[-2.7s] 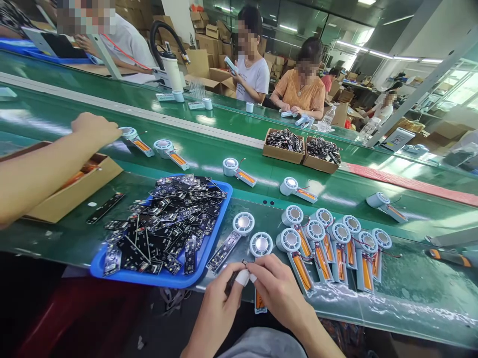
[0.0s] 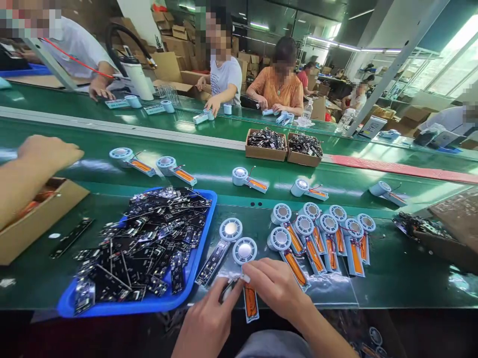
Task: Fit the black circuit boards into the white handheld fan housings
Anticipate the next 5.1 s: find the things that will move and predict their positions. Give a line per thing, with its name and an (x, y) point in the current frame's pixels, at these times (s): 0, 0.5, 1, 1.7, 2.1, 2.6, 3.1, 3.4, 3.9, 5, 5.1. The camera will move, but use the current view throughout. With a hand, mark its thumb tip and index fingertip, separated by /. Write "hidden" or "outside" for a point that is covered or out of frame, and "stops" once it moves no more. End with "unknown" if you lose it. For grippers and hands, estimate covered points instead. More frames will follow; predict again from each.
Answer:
pale handheld fan housing with orange battery: (247, 268) (247, 268) (247, 268) (247, 268) (247, 267) (245, 265) (247, 277) (242, 280) stops
black circuit board: (229, 288) (229, 277) (222, 285) (228, 281) (233, 280) (252, 297) (252, 305) (262, 312) (259, 317) (251, 309) (253, 303)
left hand: (215, 301)/(242, 278) (222, 291)/(245, 275) (221, 286)/(226, 265) (227, 288)/(238, 272) (229, 284)/(242, 273) (218, 288)/(244, 273) (247, 284)/(252, 272) (234, 270)/(254, 266) (250, 280)/(249, 263) (241, 279)/(239, 262) (238, 279)/(239, 261)
right hand: (249, 276)/(239, 272) (244, 278)/(232, 272) (245, 276)/(232, 278) (244, 269)/(233, 273) (240, 270)/(233, 275) (243, 283)/(242, 271) (239, 311)/(243, 305) (253, 288)/(254, 283) (256, 294)/(251, 286) (242, 320)/(253, 326) (232, 315)/(252, 332)

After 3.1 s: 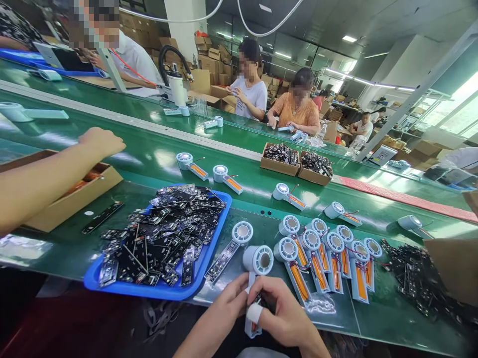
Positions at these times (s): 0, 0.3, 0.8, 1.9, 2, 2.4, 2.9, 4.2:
pale handheld fan housing with orange battery: (256, 280) (250, 282) (253, 281) (249, 283) (249, 284) (253, 281) (252, 274) (257, 255)
black circuit board: (259, 308) (269, 315) (267, 318) (255, 314) (258, 307) (266, 307) (262, 294) (256, 265)
left hand: (254, 288)/(258, 278) (244, 271)/(261, 272) (258, 284)/(256, 269) (248, 282)/(245, 267) (246, 282)/(246, 266) (252, 290)/(251, 268) (249, 273)/(252, 266) (235, 259)/(237, 249)
right hand: (247, 312)/(250, 307) (263, 290)/(262, 286) (267, 295)/(261, 289) (246, 323)/(256, 332) (239, 315)/(255, 337) (262, 284)/(264, 321) (258, 301)/(261, 276) (264, 284)/(263, 254)

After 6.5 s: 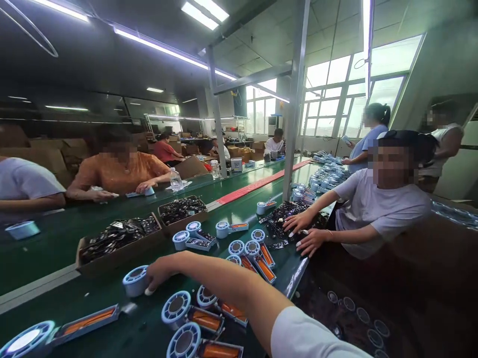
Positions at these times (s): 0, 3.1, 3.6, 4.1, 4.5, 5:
pale handheld fan housing with orange battery: (58, 334) (58, 334) (58, 334) (58, 334) (58, 334) outside

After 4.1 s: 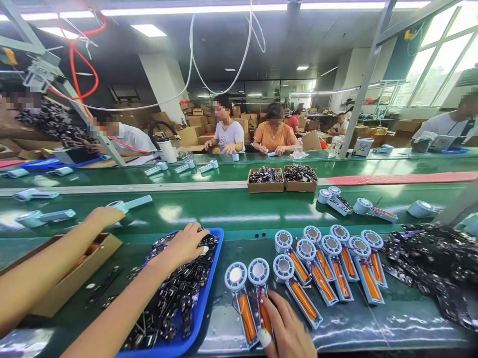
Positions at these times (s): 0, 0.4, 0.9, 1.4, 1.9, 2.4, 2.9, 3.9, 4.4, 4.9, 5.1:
pale handheld fan housing with orange battery: (240, 296) (240, 296) (242, 295) (240, 295) (235, 307) (244, 298) (240, 303) (249, 293) (246, 296) stops
black circuit board: hidden hidden (190, 267) (223, 308) (217, 320) (220, 314) (217, 313) (212, 310) (221, 315) (227, 312) (228, 313)
left hand: (202, 244)/(209, 235) (210, 230)/(209, 234) (189, 265)/(193, 264) (236, 292)/(238, 298) (232, 302)/(236, 314) (237, 300)/(245, 308) unknown
right hand: (267, 329)/(260, 298) (271, 333)/(261, 299) (256, 320)/(243, 309) (255, 317)/(238, 316) (247, 316)/(233, 303) (248, 306)/(234, 302) (246, 307)/(236, 311) (239, 305)/(232, 311) (244, 302)/(235, 309) (242, 305)/(234, 313) (242, 305)/(236, 316)

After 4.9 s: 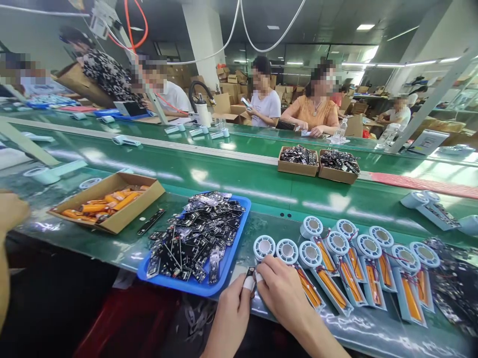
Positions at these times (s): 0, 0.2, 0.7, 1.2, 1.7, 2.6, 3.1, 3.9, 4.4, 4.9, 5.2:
pale handheld fan housing with orange battery: (267, 267) (266, 267) (267, 267) (267, 272) (264, 278) (265, 276) (265, 274) (266, 276) stops
black circuit board: (250, 275) (250, 277) (249, 276) (251, 281) (244, 279) (245, 277) (248, 277) (240, 292) (235, 291) (242, 282) (242, 281)
left hand: (252, 279)/(255, 292) (245, 283)/(255, 282) (242, 287)/(254, 290) (244, 289)/(255, 295) (246, 282)/(254, 274) (244, 289)/(250, 286) (248, 284)/(256, 286) (246, 289)/(253, 271) (246, 286)/(254, 276) (243, 288)/(247, 265) (238, 290)/(250, 267)
right hand: (265, 275)/(257, 279) (265, 275)/(259, 282) (263, 269)/(253, 275) (264, 276)/(252, 281) (278, 288)/(264, 269) (261, 280)/(247, 281) (262, 282)/(252, 286) (263, 271)/(258, 278) (261, 275)/(250, 275) (264, 295)/(257, 299) (270, 279)/(260, 282)

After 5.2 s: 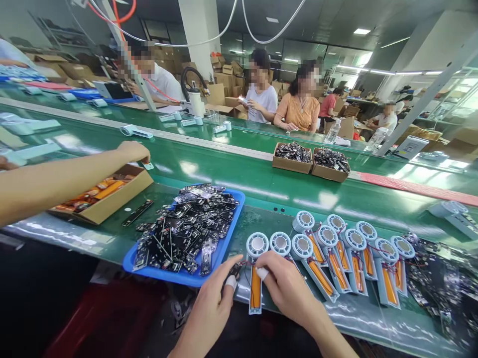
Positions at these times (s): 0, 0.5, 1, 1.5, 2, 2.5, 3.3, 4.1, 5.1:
pale handheld fan housing with orange battery: (256, 268) (257, 269) (257, 269) (258, 267) (256, 268) (251, 265) (245, 258) (253, 268) (257, 266)
black circuit board: (235, 271) (235, 275) (242, 273) (243, 271) (271, 301) (271, 291) (274, 262) (264, 288) (272, 289)
left hand: (231, 280)/(243, 258) (232, 279)/(237, 262) (237, 283)/(247, 268) (239, 280)/(251, 266) (250, 265)/(256, 284) (254, 266)/(257, 251) (248, 259)/(248, 248) (244, 266)/(254, 252) (258, 272)/(259, 252)
right hand: (263, 270)/(253, 272) (256, 268)/(242, 268) (256, 268)/(244, 267) (255, 266)/(244, 270) (254, 275)/(252, 277) (263, 269)/(260, 267) (263, 264)/(264, 247) (252, 274)/(264, 300) (265, 270)/(269, 297)

